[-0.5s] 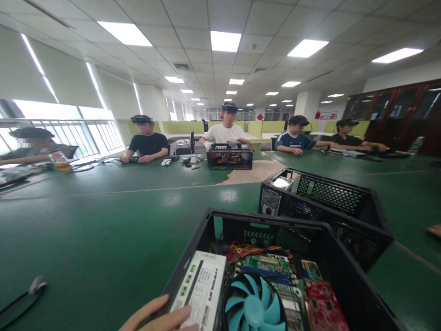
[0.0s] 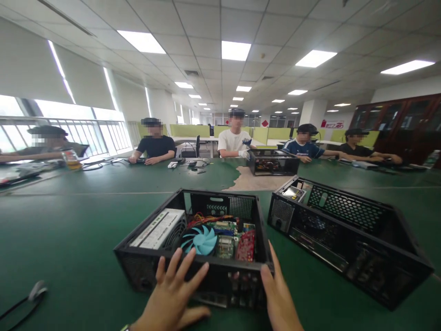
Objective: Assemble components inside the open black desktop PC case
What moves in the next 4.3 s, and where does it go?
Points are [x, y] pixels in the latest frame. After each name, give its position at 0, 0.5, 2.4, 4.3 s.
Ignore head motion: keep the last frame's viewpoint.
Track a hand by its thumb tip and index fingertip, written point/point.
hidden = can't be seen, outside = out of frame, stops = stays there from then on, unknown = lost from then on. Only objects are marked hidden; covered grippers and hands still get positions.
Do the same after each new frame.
black PC case with teal fan: [200, 246] [236, 173] stops
black PC case with dark fan: [345, 235] [342, 234] [268, 328] [253, 246]
left hand: [205, 311]/[206, 272] [272, 197]/[272, 184] unknown
right hand: [263, 270]/[267, 243] [333, 222]/[337, 225] [269, 257]/[268, 259] [273, 259]/[266, 239]

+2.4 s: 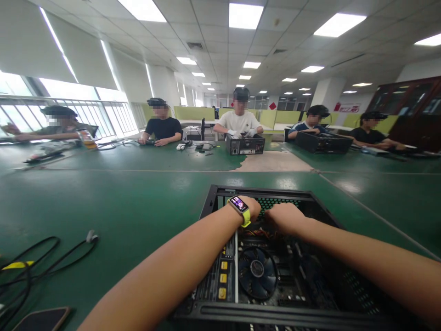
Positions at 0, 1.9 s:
black PC case with dark fan: [269, 262] [261, 204]
right hand: [272, 218]/[271, 220] [275, 218]/[271, 203]

